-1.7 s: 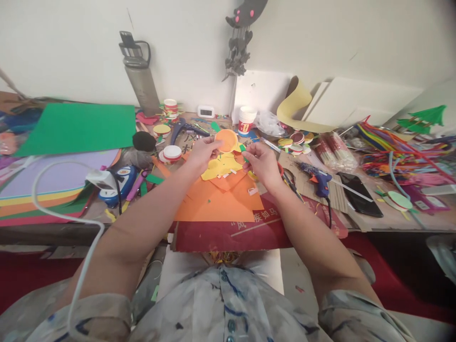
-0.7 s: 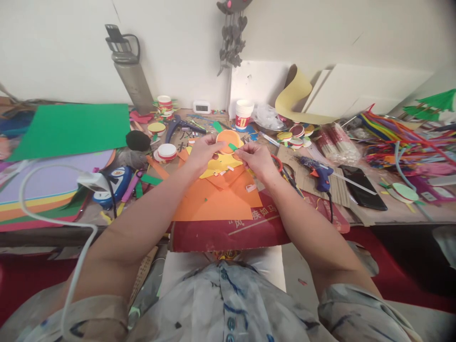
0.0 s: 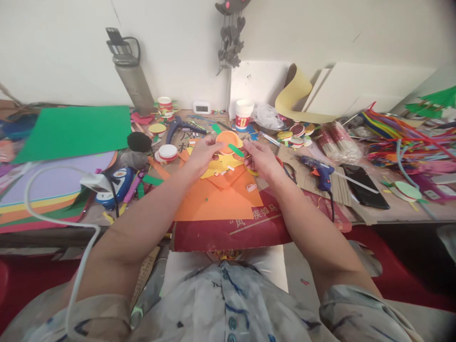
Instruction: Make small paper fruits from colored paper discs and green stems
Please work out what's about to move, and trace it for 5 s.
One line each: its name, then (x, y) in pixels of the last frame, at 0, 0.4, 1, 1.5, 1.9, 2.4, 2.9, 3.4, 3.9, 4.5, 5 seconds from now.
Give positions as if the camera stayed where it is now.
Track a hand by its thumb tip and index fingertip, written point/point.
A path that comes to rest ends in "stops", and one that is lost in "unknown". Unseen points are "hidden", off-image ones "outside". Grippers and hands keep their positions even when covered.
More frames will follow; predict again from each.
right hand: (234, 139)/(242, 152) (230, 145)/(241, 154) (230, 146)/(241, 154) (233, 146)/(242, 153) (238, 142)/(244, 152) (233, 147)/(242, 155) (237, 141)/(244, 153) (230, 151)/(236, 161) (230, 148)/(237, 162) (229, 155)/(235, 165) (226, 155)/(235, 165)

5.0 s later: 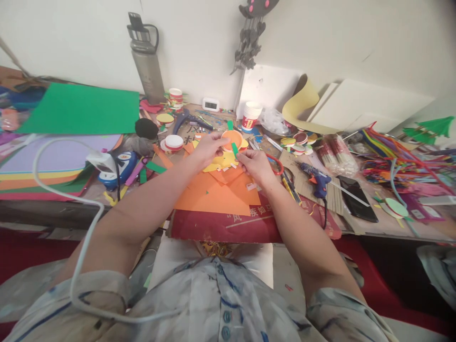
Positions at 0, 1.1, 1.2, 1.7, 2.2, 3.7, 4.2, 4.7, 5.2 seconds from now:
orange paper disc with green stem: (232, 140) (230, 140) (230, 141) (233, 139) (235, 141) (226, 135) (223, 133) (223, 133) (231, 140)
small green paper leaf: (235, 150) (234, 151) (234, 150) (237, 149) (240, 151) (231, 142) (226, 142) (227, 146) (232, 150)
right hand: (231, 151)/(238, 163) (234, 147)/(238, 163) (232, 151)/(237, 164) (241, 143)/(242, 159) (245, 144)/(244, 153) (244, 146)/(246, 153) (244, 150)/(245, 156) (243, 150)/(244, 154) (242, 144)/(243, 150)

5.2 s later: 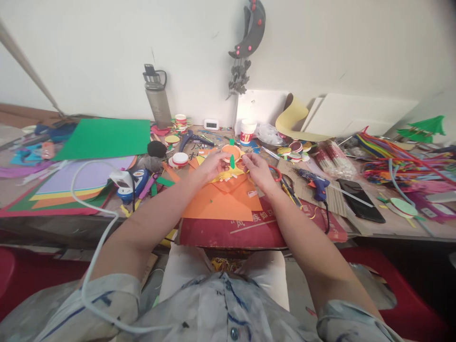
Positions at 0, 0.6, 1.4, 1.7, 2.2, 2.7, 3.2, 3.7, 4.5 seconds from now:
orange paper disc with green stem: (231, 153) (215, 144) (217, 146) (218, 146) (218, 147) (218, 145) (221, 148) (222, 145) (231, 149)
small green paper leaf: (232, 161) (220, 152) (223, 150) (224, 155) (224, 156) (225, 155) stops
short paper cup with yellow disc top: (240, 155) (240, 155) (243, 144) (238, 141) (235, 139) (228, 145) (234, 137) (239, 156) (243, 158)
left hand: (233, 155)/(229, 154) (217, 146)/(214, 144) (221, 145)/(218, 142) (223, 151)/(221, 143) (224, 150)/(221, 144) (232, 151)/(226, 141) (220, 141)/(223, 142) (217, 136)/(225, 138) (225, 137)/(231, 145)
right hand: (240, 155)/(243, 161) (252, 152)/(253, 151) (240, 150)/(247, 139) (235, 147)/(241, 137) (230, 145)/(236, 134) (224, 153)/(229, 137) (231, 143)/(236, 133) (239, 152)/(239, 148) (236, 143)/(241, 144)

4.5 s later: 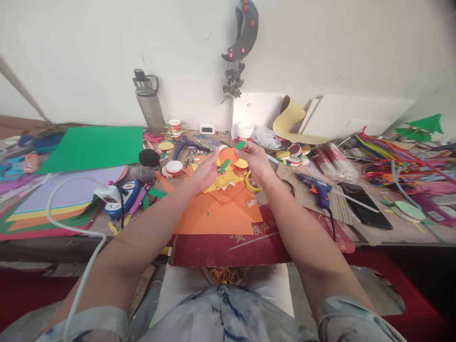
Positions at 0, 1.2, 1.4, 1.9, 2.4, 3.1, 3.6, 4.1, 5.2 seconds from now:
orange paper disc with green stem: (228, 157) (235, 166) stops
small green paper leaf: (224, 165) (240, 173) stops
short paper cup with yellow disc top: (241, 165) (216, 148) (219, 148) (219, 152) (216, 151) (219, 154) (216, 152) (217, 152) (221, 155)
blue hot glue gun with orange trigger: (320, 188) (315, 185) (314, 185) (333, 176) (285, 139) (244, 151) stops
left hand: (221, 144)/(227, 152) (216, 139)/(217, 134) (207, 131)/(224, 136) (211, 139)/(224, 144) (207, 140)/(222, 142) (207, 140)/(223, 145) (206, 140)/(222, 145) (207, 140)/(223, 144) (211, 141)/(226, 147)
right hand: (233, 151)/(239, 151) (290, 168)/(297, 160) (312, 192)/(323, 189) (322, 190)/(325, 185) (274, 158)/(276, 149) (242, 165)/(239, 150) (240, 168)/(237, 154) (239, 169)/(236, 157) (242, 167)/(239, 158)

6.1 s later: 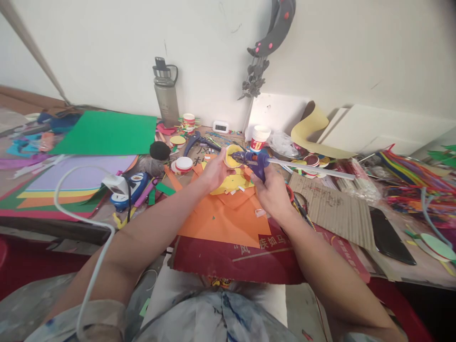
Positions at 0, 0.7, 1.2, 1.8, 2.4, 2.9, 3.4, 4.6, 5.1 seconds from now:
short paper cup with yellow disc top: (234, 157) (234, 158) (234, 156) (229, 153) (230, 153) (228, 151) (231, 154) (235, 159) (221, 148)
blue hot glue gun with orange trigger: (256, 161) (259, 159) (261, 157) (257, 161) (254, 164) (258, 160) (254, 162) (258, 161) (269, 158)
left hand: (224, 140)/(239, 148) (226, 142)/(240, 150) (226, 144)/(239, 149) (218, 141)/(234, 147) (219, 139)/(236, 148) (216, 140)/(233, 143) (220, 140)/(236, 148) (228, 142)/(241, 151) (208, 133)/(225, 138)

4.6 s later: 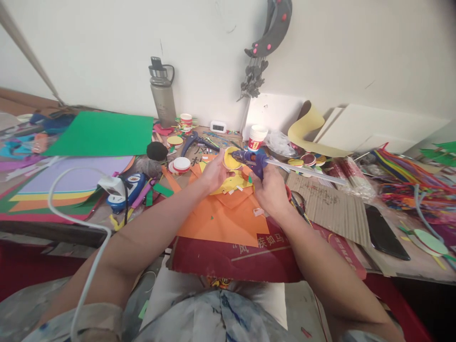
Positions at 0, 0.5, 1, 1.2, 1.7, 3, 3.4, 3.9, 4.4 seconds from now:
orange paper disc with green stem: (247, 171) (247, 171) (247, 171) (247, 171) (248, 168) (246, 157) (245, 160) (243, 160) (245, 163)
small green paper leaf: (251, 178) (251, 178) (251, 178) (251, 178) hidden (246, 166) (245, 168) (245, 174) (244, 175)
short paper cup with yellow disc top: (233, 159) (219, 148) (219, 146) (221, 148) (222, 148) (238, 159) stops
blue hot glue gun with orange trigger: (256, 161) (266, 157) (334, 191) (322, 194) (327, 200) stops
left hand: (226, 142)/(239, 151) (206, 133)/(223, 138) (205, 129)/(224, 137) (208, 131)/(225, 139) (209, 132)/(228, 140) (238, 149)/(241, 155) (241, 155)/(241, 157) (244, 161)/(243, 158) (246, 163)/(246, 159)
right hand: (251, 173)/(251, 164) (256, 170)/(257, 160) (327, 196)/(327, 202) (318, 186)/(327, 188) (247, 165)/(256, 162) (238, 166)/(245, 149) (236, 169)/(240, 152) (242, 162)/(246, 150) (248, 161)/(249, 157)

